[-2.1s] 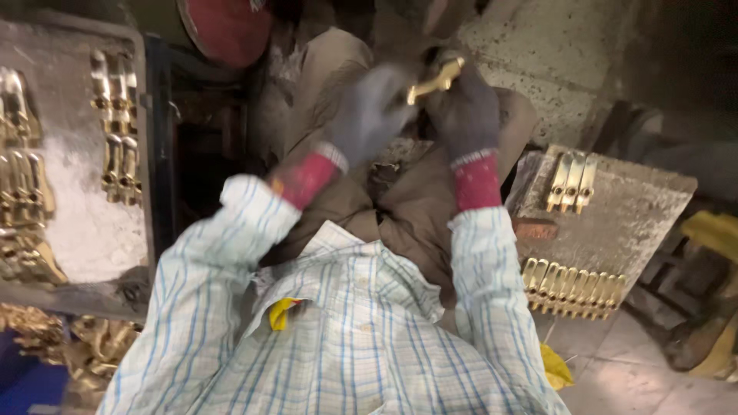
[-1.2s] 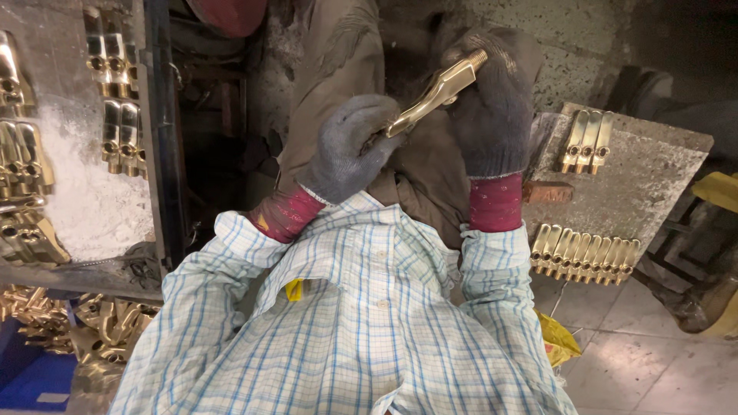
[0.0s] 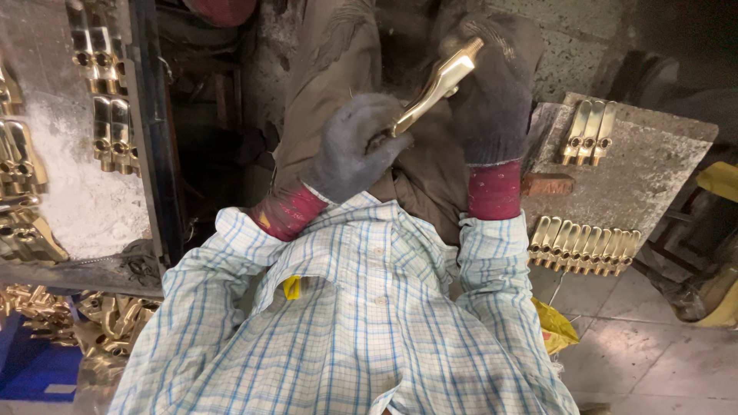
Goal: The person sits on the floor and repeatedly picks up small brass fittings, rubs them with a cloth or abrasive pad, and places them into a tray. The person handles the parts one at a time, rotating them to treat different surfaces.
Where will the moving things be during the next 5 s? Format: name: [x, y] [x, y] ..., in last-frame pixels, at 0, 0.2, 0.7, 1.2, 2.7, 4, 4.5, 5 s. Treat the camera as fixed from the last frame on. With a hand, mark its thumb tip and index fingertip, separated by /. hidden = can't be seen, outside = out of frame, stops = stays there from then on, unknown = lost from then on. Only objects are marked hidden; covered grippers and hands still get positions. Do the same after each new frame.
polished brass tap fitting: [439, 86] [419, 84] [410, 85] [421, 55] [372, 129] [195, 238] outside outside
dark polishing rag: [379, 138] [389, 122] [388, 108] [403, 77] [377, 136] [335, 212] [275, 220] [267, 200]
left hand: [404, 135]/[396, 109] [394, 107]/[394, 93] [400, 50]/[425, 42] [420, 22]/[431, 29] [377, 95]/[386, 77] [283, 214]/[282, 177] [91, 139]/[84, 120] [31, 93]/[19, 87]
right hand: [450, 57]/[467, 37] [457, 82]/[457, 65] [417, 140]/[408, 129] [411, 108]/[419, 84] [403, 151]/[405, 113] [325, 181]/[326, 183] [259, 199]/[249, 182] [255, 176]/[249, 167]

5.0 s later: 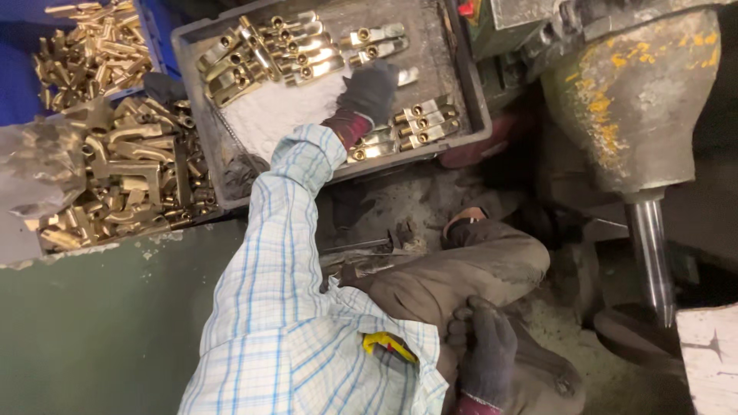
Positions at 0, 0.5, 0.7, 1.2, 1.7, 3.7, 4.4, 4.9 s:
polished brass tap fitting: [394, 80] [369, 80] [355, 81] stops
polished brass tap fitting: [315, 71] [315, 71] [315, 71] [315, 71] [315, 71] [315, 71] [315, 71] [342, 99]
dark polishing rag: [459, 327] [484, 352] hidden hidden hidden hidden hidden hidden
left hand: [388, 81]/[387, 71] [389, 81]/[385, 69] [427, 180]/[431, 167] [480, 272]/[487, 257] [520, 311]/[544, 300] [439, 206]/[445, 192] [295, 75]/[291, 71] [332, 106]/[330, 106]
right hand: [474, 311]/[471, 298] [503, 340]/[507, 326] [575, 404]/[567, 400] outside outside outside unknown

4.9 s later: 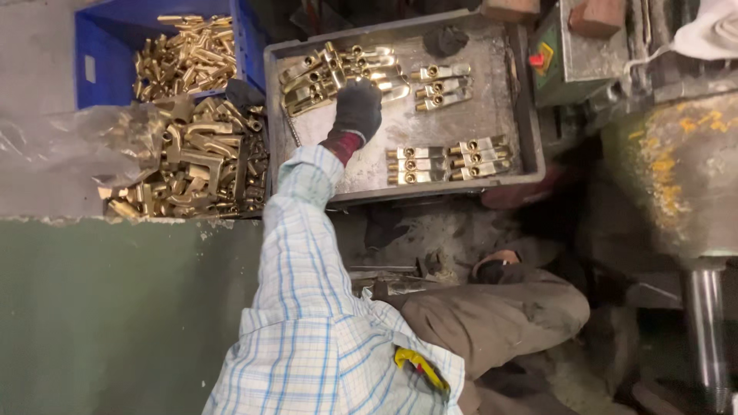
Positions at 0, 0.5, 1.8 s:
polished brass tap fitting: [385, 96] [545, 237] outside
left hand: [376, 102]/[374, 101] [485, 202]/[490, 207] outside
right hand: [593, 370]/[601, 369] [599, 365]/[610, 356] outside

